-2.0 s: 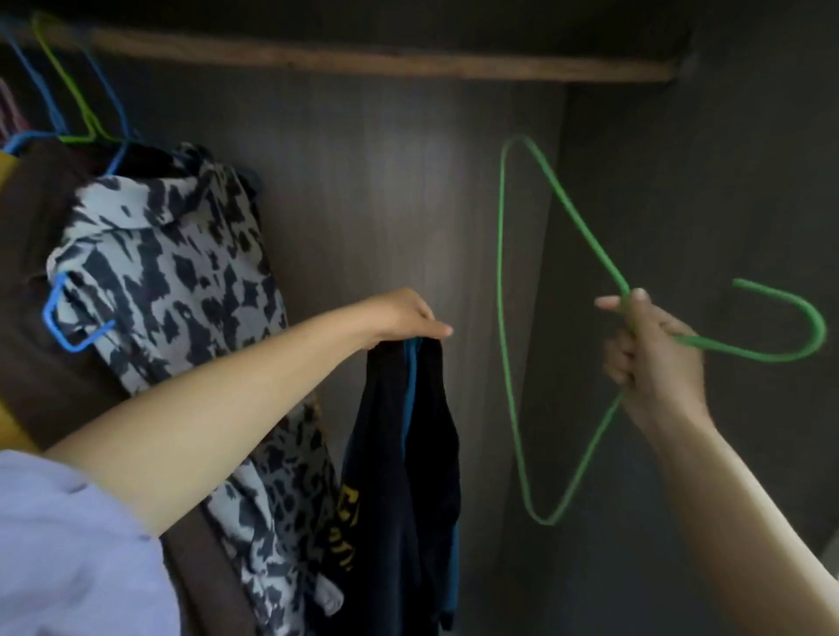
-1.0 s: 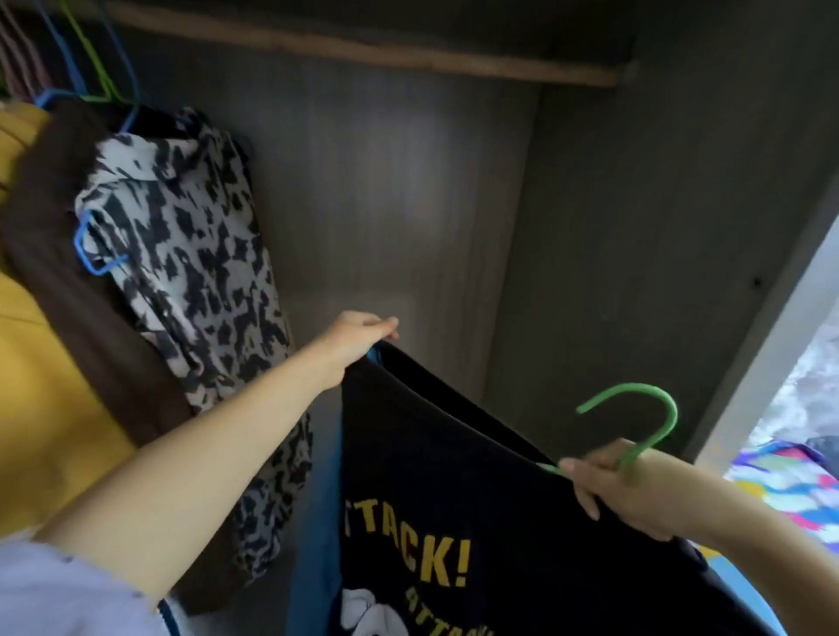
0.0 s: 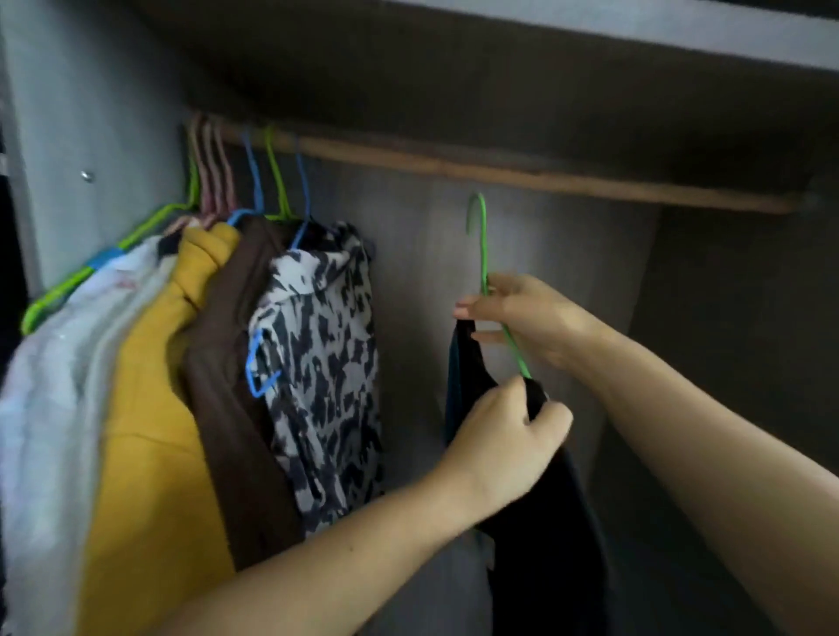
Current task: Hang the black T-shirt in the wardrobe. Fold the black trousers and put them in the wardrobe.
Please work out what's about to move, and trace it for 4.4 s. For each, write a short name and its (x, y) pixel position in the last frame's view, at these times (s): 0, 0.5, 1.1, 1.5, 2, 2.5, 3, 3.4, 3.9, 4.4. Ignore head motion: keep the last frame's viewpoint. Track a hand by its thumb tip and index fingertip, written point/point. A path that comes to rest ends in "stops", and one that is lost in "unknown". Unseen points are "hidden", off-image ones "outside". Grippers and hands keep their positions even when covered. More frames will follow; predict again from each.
green clothes hanger: (488, 295) (337, 205) (305, 230) hidden hidden hidden hidden hidden hidden hidden
black T-shirt with blue sleeves: (540, 531) (335, 376) (303, 392) (303, 392) hidden hidden hidden hidden hidden hidden
left hand: (562, 401)/(542, 421) (345, 273)/(325, 280) (385, 373)/(406, 322) outside unknown
right hand: (460, 314)/(457, 292) (324, 231)/(329, 229) (432, 341)/(451, 308) outside unknown

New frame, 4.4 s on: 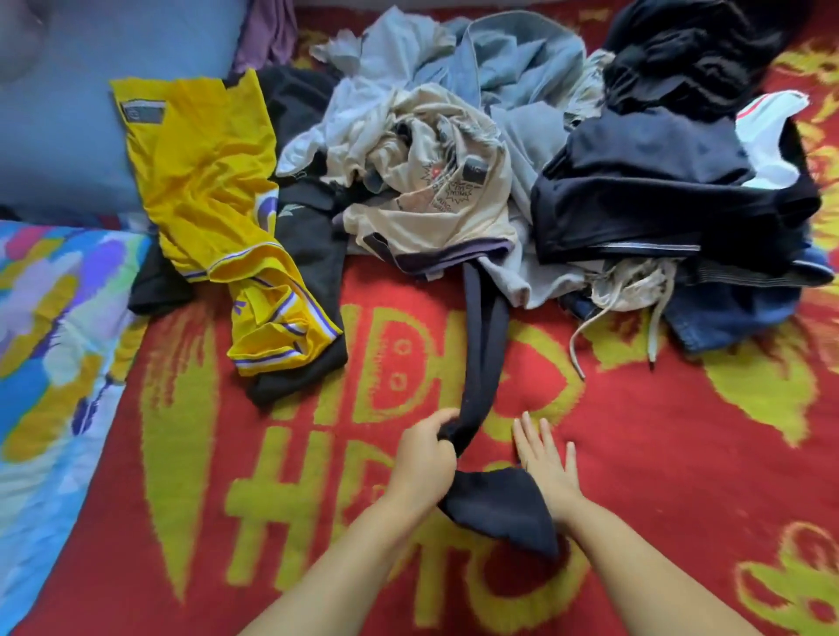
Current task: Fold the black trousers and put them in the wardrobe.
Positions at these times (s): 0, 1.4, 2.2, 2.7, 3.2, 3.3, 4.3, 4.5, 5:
black trousers: (482, 433) hidden hidden hidden hidden hidden outside outside outside
right hand: (509, 463)/(516, 417) outside unknown

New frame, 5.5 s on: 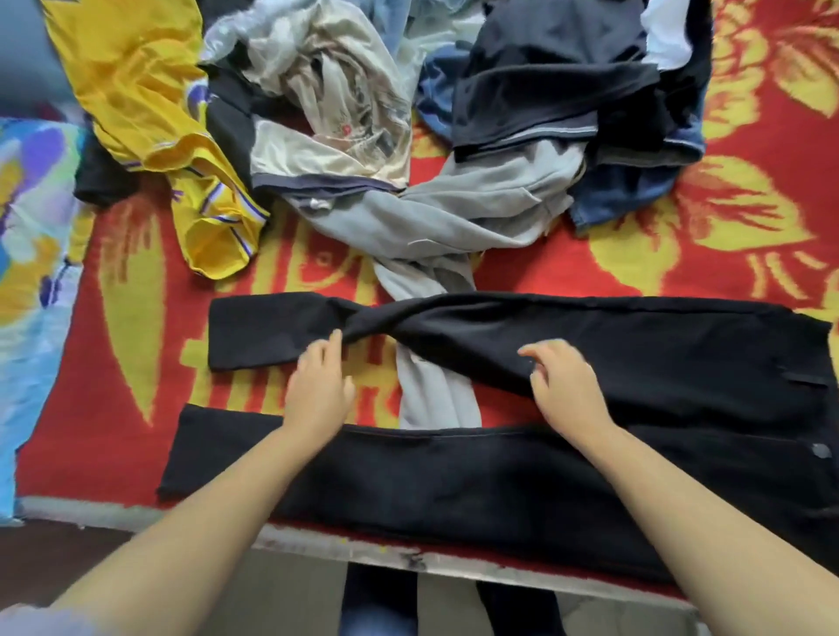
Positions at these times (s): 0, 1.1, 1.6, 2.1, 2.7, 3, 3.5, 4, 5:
black trousers: (524, 439) (427, 396) (424, 396) (446, 420) (423, 425) (439, 456) (458, 457) (525, 469) (579, 508)
left hand: (346, 379)/(332, 334) (213, 317)/(204, 322) (234, 368)/(243, 357) (245, 409)/(238, 399) (204, 366)/(210, 351) (178, 479)/(198, 472) (559, 456)/(559, 427) (590, 467)/(591, 437) (655, 463)/(646, 462)
right hand: (541, 372)/(521, 352) (447, 337)/(454, 336) (461, 371)/(443, 379) (485, 407)/(475, 405) (513, 373)/(508, 357) (494, 504)/(480, 491) (690, 360)/(646, 333) (820, 458)/(820, 439) (790, 535)/(785, 455)

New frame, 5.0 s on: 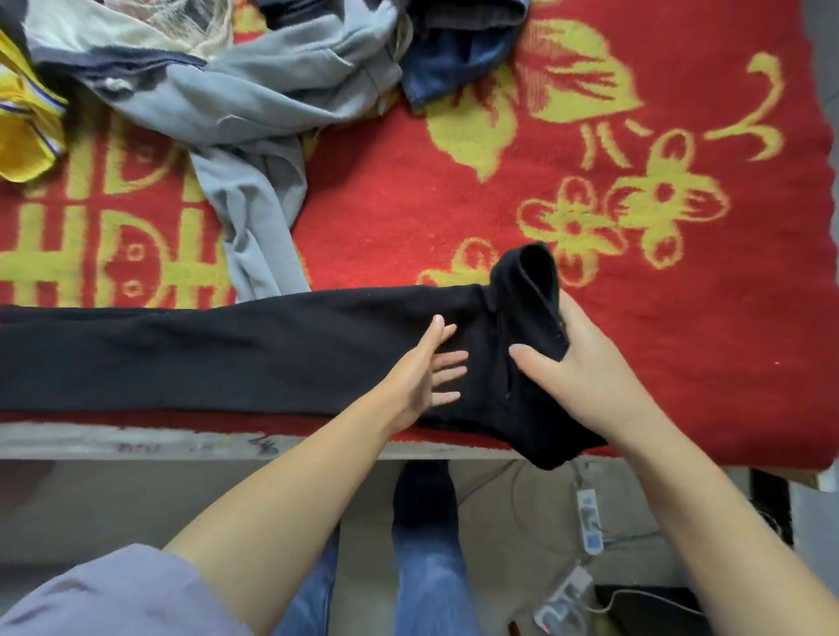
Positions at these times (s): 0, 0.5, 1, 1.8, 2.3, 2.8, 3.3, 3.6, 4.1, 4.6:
black trousers: (354, 357) (259, 359) (225, 353) (197, 346) outside (28, 361) (10, 359) (10, 359) outside outside
left hand: (446, 317)/(459, 325) (347, 362)/(329, 328) (292, 331)/(318, 317) (169, 345)/(185, 331) outside outside (132, 379)/(60, 364) (107, 377)/(49, 359) outside outside
right hand: (513, 348)/(521, 280) (460, 350)/(472, 320) (302, 320)/(305, 298) (236, 336)/(257, 325) outside (23, 319)/outside (134, 326)/(67, 340) (116, 329)/(58, 338) outside outside

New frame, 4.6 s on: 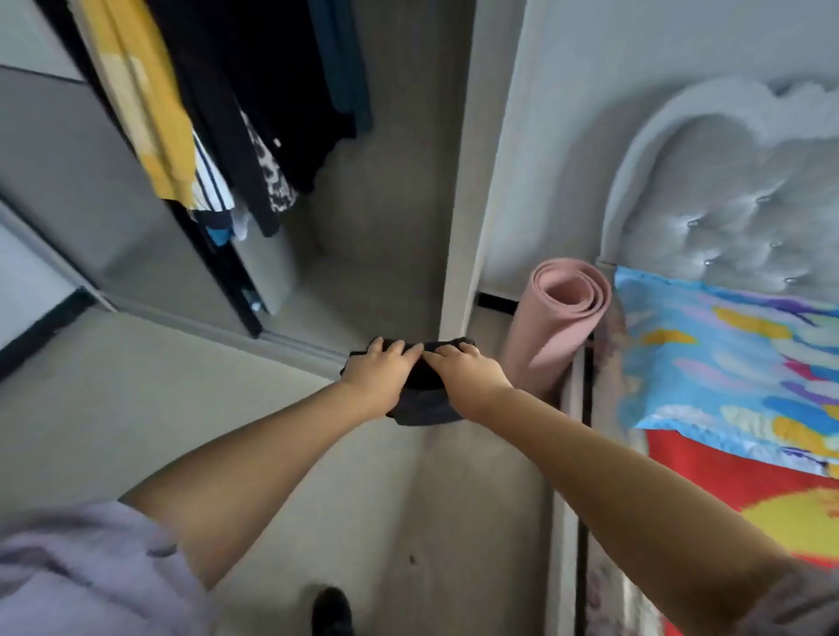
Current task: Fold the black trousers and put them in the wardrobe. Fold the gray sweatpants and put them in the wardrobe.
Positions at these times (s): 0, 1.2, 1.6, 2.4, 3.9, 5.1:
black trousers: (419, 383) (385, 300) (430, 293) (431, 317) (431, 317) hidden
left hand: (390, 379)/(418, 337) (368, 298)/(381, 288) (418, 299)/(428, 286) (420, 346)/(430, 330) (360, 192)/(370, 201) outside
right hand: (452, 387)/(426, 347) (392, 298)/(388, 289) (437, 304)/(433, 289) (436, 350)/(436, 335) (396, 228)/(412, 243) outside

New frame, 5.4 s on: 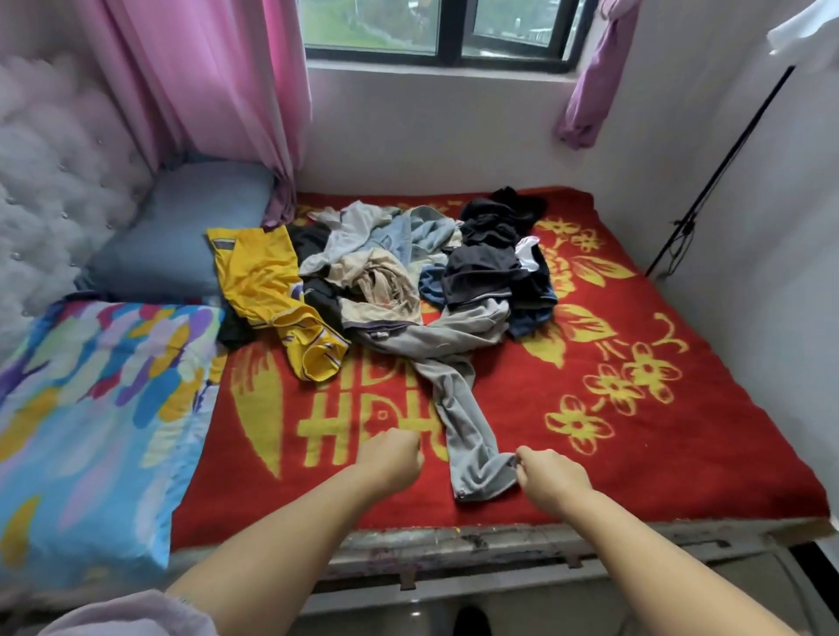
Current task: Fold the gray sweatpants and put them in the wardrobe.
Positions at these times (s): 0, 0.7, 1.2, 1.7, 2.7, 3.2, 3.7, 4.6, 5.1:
gray sweatpants: (443, 357) (443, 357) (451, 381) (441, 382) (479, 328) (462, 273) (437, 335) (447, 386) (438, 423)
left hand: (415, 445)/(411, 452) (432, 345)/(434, 326) (424, 365)/(427, 358) (410, 337)/(405, 336) (516, 280)/(506, 251) (448, 282)/(426, 251) (394, 325)/(391, 326) (571, 390)/(556, 388) (496, 381)/(493, 373)
right hand: (519, 461)/(519, 460) (474, 341)/(469, 322) (459, 368)/(454, 366) (445, 341)/(443, 337) (505, 207)/(499, 217) (526, 150)/(513, 142) (478, 223)/(474, 235) (570, 347)/(564, 343) (543, 416)/(555, 412)

